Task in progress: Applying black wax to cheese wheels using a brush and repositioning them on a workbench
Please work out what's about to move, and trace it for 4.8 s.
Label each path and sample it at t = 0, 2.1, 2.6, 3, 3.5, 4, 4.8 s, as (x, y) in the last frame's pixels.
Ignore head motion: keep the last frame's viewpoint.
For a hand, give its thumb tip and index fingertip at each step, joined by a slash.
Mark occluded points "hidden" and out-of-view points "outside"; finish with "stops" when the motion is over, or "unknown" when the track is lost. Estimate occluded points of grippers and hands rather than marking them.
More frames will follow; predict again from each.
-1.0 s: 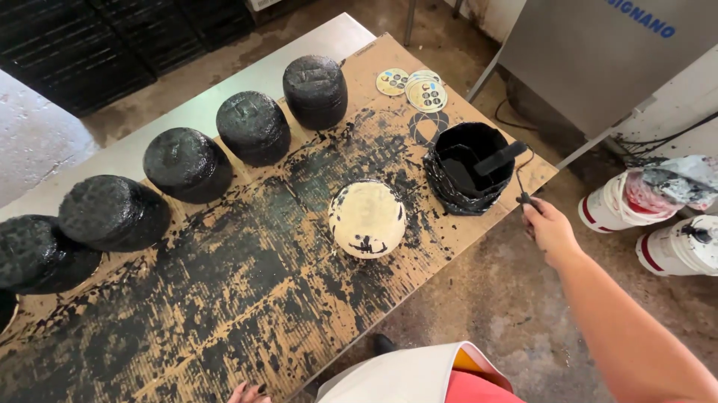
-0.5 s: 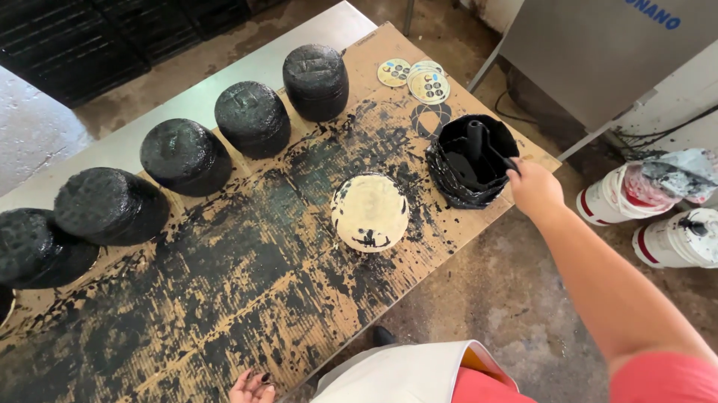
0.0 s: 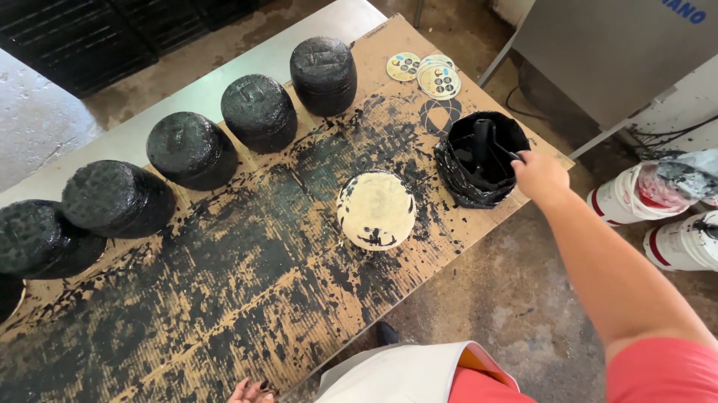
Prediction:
small black paint roller: (489, 143) outside outside outside outside outside outside
right hand: (519, 162)/(516, 167) outside outside outside outside outside (22, 320)/(33, 310)

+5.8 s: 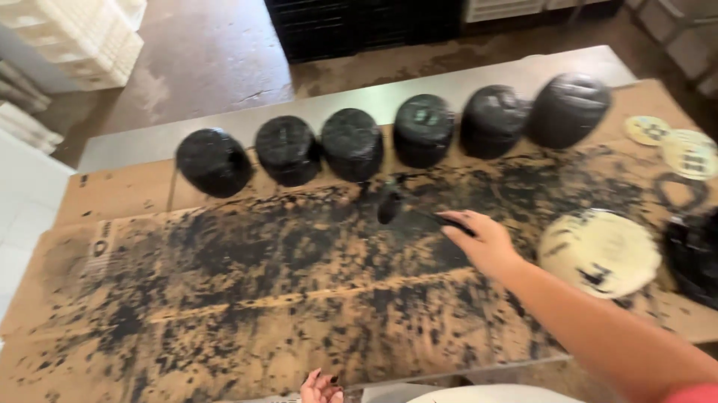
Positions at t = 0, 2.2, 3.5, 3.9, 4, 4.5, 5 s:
left hand: (338, 384)/(319, 365) outside unknown
right hand: (445, 229)/(441, 215) outside outside outside outside (221, 393)/(229, 390) (247, 359)/(253, 361)

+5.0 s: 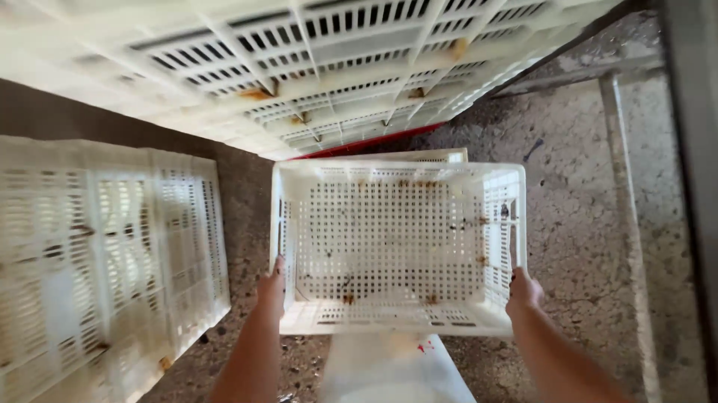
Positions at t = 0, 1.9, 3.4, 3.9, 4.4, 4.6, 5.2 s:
empty white perforated plastic crate: (398, 246) (390, 199) stops
left hand: (283, 269)/(276, 276) outside unknown
right hand: (516, 267)/(512, 278) (338, 352)/(354, 334) unknown

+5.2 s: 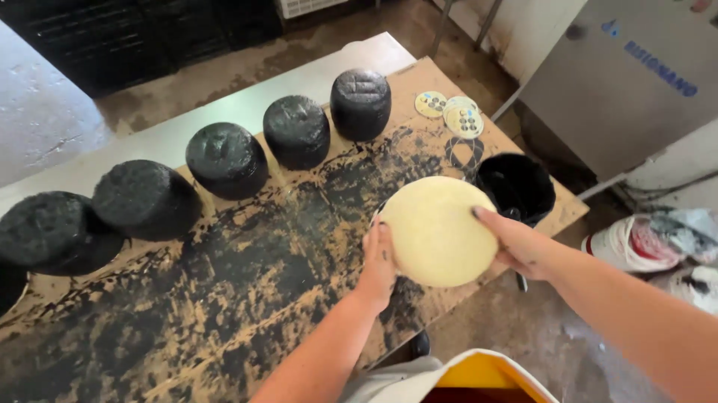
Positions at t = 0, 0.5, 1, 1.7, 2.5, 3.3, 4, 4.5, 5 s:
small black paint roller: (516, 235) (516, 235) (503, 234) (506, 197) (520, 203) (506, 197) (524, 193) (519, 193) (485, 204)
pale yellow cheese wheel: (439, 231) (426, 213) stops
left hand: (384, 233)/(376, 220) (377, 219)/(378, 222) (421, 237)/(378, 224) (378, 291)/(348, 286) (374, 296)/(344, 290) (387, 297)/(355, 292) (401, 292)/(365, 279) (392, 308)/(358, 295) (362, 327)/(330, 312)
right hand: (471, 213)/(466, 227) (515, 214)/(506, 217) (517, 271)/(515, 269) (545, 191)/(536, 190) (565, 213)/(553, 209) (541, 209)/(532, 206) (568, 214)/(558, 207) (579, 222)/(567, 203) (550, 237)/(533, 221)

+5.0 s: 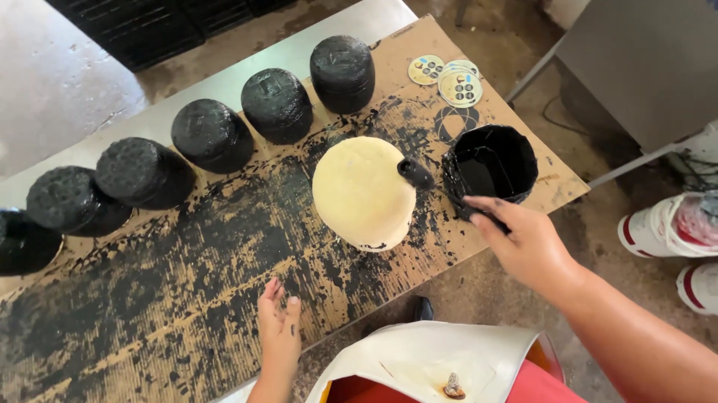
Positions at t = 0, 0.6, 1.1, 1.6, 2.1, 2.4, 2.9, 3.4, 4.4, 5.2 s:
small black paint roller: (429, 181) (426, 176) (430, 186) (426, 205) (428, 200) (415, 162) (420, 157) (422, 147) (415, 161) (426, 200)
pale yellow cheese wheel: (363, 191) (363, 191) (363, 191) (366, 193) (372, 184) (374, 183) (373, 184) (378, 179) (381, 177) (373, 185)
left hand: (292, 296)/(274, 280) (282, 297)/(267, 283) (305, 277)/(277, 238) (341, 242)/(359, 180) (381, 234)/(364, 177) (384, 232)/(367, 178) (389, 234)/(362, 180) (418, 213)/(373, 177) (420, 213)/(373, 174) (383, 234)/(381, 167)
right hand: (477, 221)/(466, 203) (461, 221)/(453, 203) (457, 232)/(450, 215) (453, 249)/(449, 233) (457, 237)/(448, 225) (445, 193)/(434, 186) (453, 194)/(442, 183) (459, 187)/(447, 175) (452, 194)/(441, 185) (465, 232)/(451, 221)

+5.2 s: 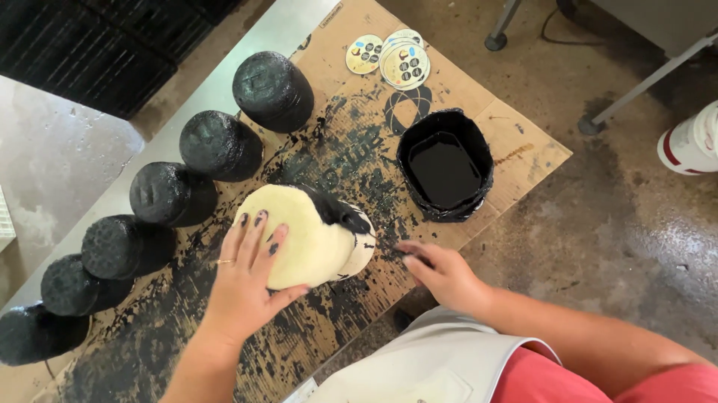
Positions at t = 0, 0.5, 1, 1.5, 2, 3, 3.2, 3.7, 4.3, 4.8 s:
small black paint roller: (362, 227) (355, 216) (339, 215) (315, 211) (348, 215) (364, 230) (342, 201) (344, 206) (307, 188) (300, 198)
left hand: (307, 290)/(284, 224) (332, 256)/(277, 218) (331, 257)/(273, 226) (333, 262)/(265, 230) (315, 272)/(271, 230) (319, 269)/(279, 223) (321, 267)/(279, 224) (320, 263)/(276, 225) (325, 261)/(275, 226) (342, 273)/(269, 232)
right hand: (408, 255)/(396, 241) (401, 241)/(390, 228) (386, 249)/(375, 233) (362, 235)/(351, 219) (400, 243)/(389, 235) (399, 252)/(413, 283) (377, 226)/(386, 255) (378, 228)/(384, 237) (349, 211)/(357, 226) (346, 225)/(367, 240)

